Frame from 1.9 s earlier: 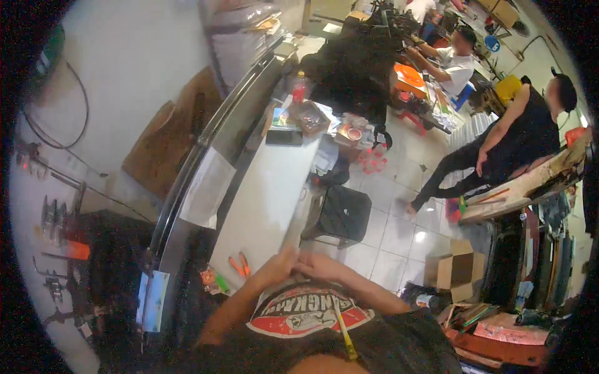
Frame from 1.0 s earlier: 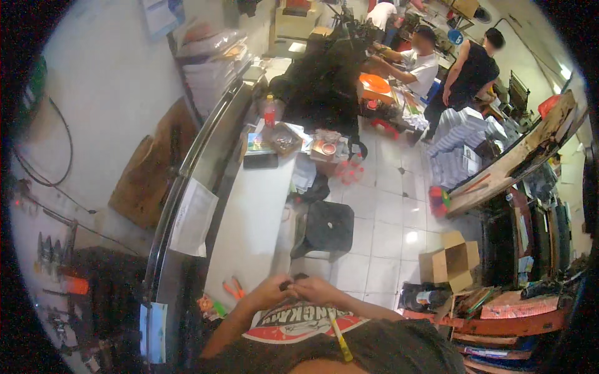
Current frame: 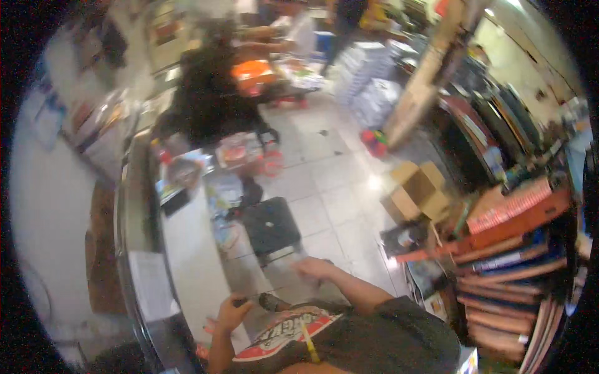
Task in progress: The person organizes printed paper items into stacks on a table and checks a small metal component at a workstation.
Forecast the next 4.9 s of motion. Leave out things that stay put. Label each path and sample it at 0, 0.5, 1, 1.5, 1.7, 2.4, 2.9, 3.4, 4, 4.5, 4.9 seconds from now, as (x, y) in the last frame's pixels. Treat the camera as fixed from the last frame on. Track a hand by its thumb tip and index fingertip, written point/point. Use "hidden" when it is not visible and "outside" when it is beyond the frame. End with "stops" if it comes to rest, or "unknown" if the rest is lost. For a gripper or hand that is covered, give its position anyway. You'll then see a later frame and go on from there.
small dark metal component: (240, 302) (315, 241) (359, 190) (348, 154) (340, 138) (359, 115) (359, 91) (373, 107) (367, 100) (367, 102) (368, 111)
left hand: (252, 304)/(246, 302) (325, 247)/(316, 246) (370, 195)/(363, 197) (357, 156)/(352, 160) (348, 139)/(345, 144) (367, 113)/(365, 120) (367, 90)/(367, 97) (372, 102)/(376, 109) (369, 94)/(371, 102) (363, 91)/(369, 100) (364, 102)/(368, 109)
right hand: (292, 264)/(302, 276) (376, 235)/(374, 241) (406, 241)/(403, 245) (399, 197)/(397, 200) (395, 174)/(394, 179) (391, 160)/(391, 161) (404, 118)/(407, 123) (380, 107)/(381, 114) (375, 106)/(377, 112) (369, 104)/(368, 110) (367, 111)/(365, 117)

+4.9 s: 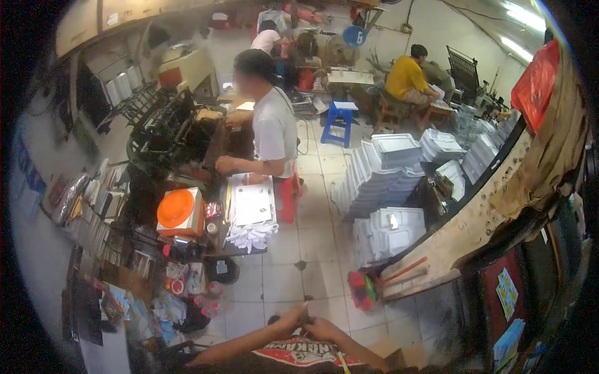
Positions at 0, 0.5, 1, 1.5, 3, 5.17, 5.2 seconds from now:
small dark metal component: (307, 320) (309, 310) (311, 309) (329, 312) (337, 163) (295, 86) (295, 87)
left hand: (304, 307)/(313, 313) (314, 315)/(313, 306) (317, 315)/(317, 305) (339, 317)/(337, 309) (340, 162)/(336, 161) (297, 85)/(293, 87) (298, 85)/(293, 87)
right hand: (301, 325)/(302, 325) (311, 323)/(311, 321) (315, 323)/(314, 322) (331, 327)/(331, 324) (341, 168)/(339, 170) (340, 112)/(342, 112) (340, 111)/(342, 112)

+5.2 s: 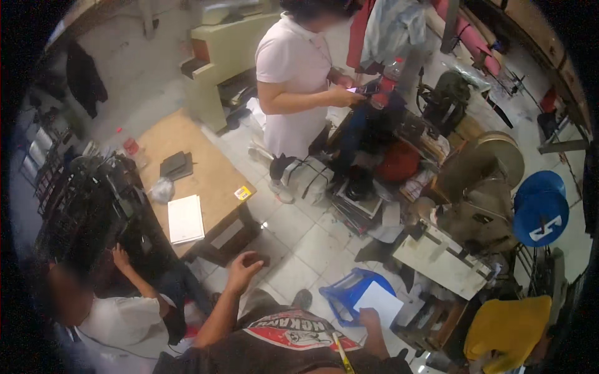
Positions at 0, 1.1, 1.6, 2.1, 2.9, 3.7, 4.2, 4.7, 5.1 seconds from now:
small dark metal component: (256, 260) (264, 232) (263, 237) (241, 206) (218, 197) stops
left hand: (264, 262)/(259, 252) (267, 238)/(263, 230) (265, 240)/(263, 235) (240, 215)/(235, 208) (221, 205)/(218, 201) stops
right hand: (357, 315)/(359, 317) (349, 300)/(351, 304) (351, 300)/(352, 304) (347, 294)/(348, 298) (266, 239)/(268, 230) (234, 208)/(230, 197) stops

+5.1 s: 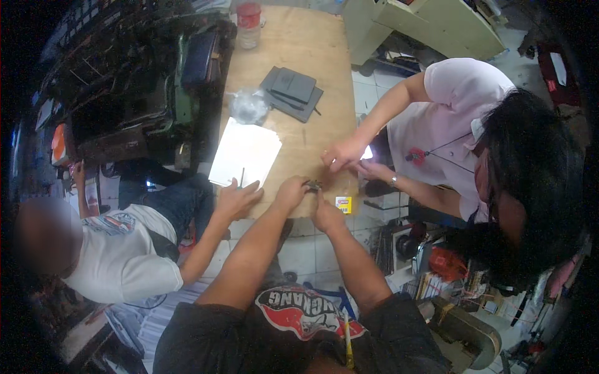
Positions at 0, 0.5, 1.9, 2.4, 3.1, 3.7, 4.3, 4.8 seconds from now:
small dark metal component: (312, 186) (313, 187) (314, 205) (314, 205) (314, 205) (314, 205) (314, 205) hidden
left hand: (309, 187)/(308, 180) (309, 187)/(308, 181) (249, 264)/(244, 254) (228, 305)/(222, 300) (202, 310)/(199, 306) (230, 281)/(225, 277) (233, 283)/(227, 276) (222, 303)/(215, 296)
right hand: (317, 212)/(323, 190) (317, 215)/(323, 188) (338, 297)/(351, 285) (310, 263)/(321, 244) (304, 223)/(312, 211) (319, 312)/(325, 304) (320, 299)/(323, 295) (316, 294)/(319, 290)

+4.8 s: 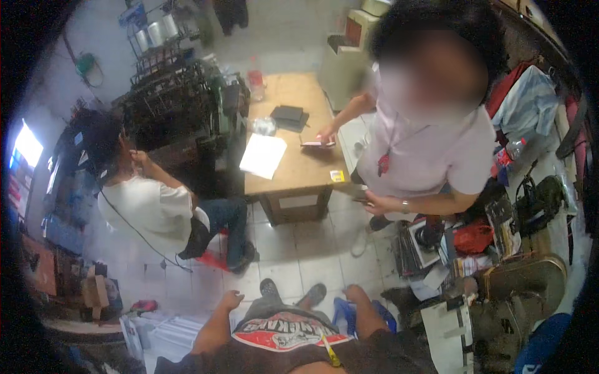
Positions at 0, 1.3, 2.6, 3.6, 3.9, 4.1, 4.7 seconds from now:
left hand: (246, 296)/(241, 293) (152, 307)/(153, 306) (83, 282)/(87, 285) (69, 270)/(71, 275) (96, 277)/(99, 282) (108, 283)/(112, 285) (105, 308)/(109, 310)
right hand: (345, 293)/(349, 291) (186, 277)/(186, 275) (118, 245)/(123, 243) (108, 208)/(109, 208) (90, 215)/(92, 215) (82, 232)/(83, 232) (70, 319)/(70, 320)

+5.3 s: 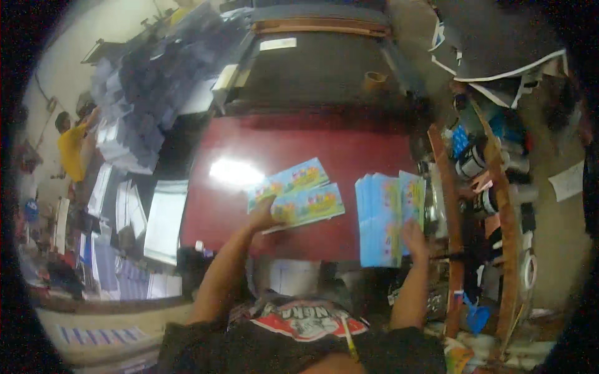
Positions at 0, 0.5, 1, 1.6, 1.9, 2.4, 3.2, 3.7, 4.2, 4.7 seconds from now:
thin bunch of blue printed sheets: (298, 195) (297, 211) (279, 215) (358, 189) (369, 188) (362, 189) (311, 185) (309, 186) (307, 189) (300, 189)
fanned stack of blue printed sheets: (379, 220) (379, 218) (370, 213) (354, 188) stops
left hand: (280, 226)/(267, 198) (289, 214)/(284, 192) (268, 216)/(271, 210) (357, 196)/(350, 183) (367, 184)/(367, 181) (354, 177)/(353, 166) (299, 201)/(291, 196) (286, 206)/(282, 200) (280, 204)/(283, 207) (277, 203)/(275, 203)
right hand: (395, 227)/(408, 216) (383, 236)/(395, 227) (377, 233)/(379, 228) (378, 191)/(371, 188) (378, 183)/(370, 180) (368, 186)/(360, 183) (322, 186)/(323, 177) (313, 189)/(319, 179) (311, 192)/(313, 183) (308, 188)/(309, 180)

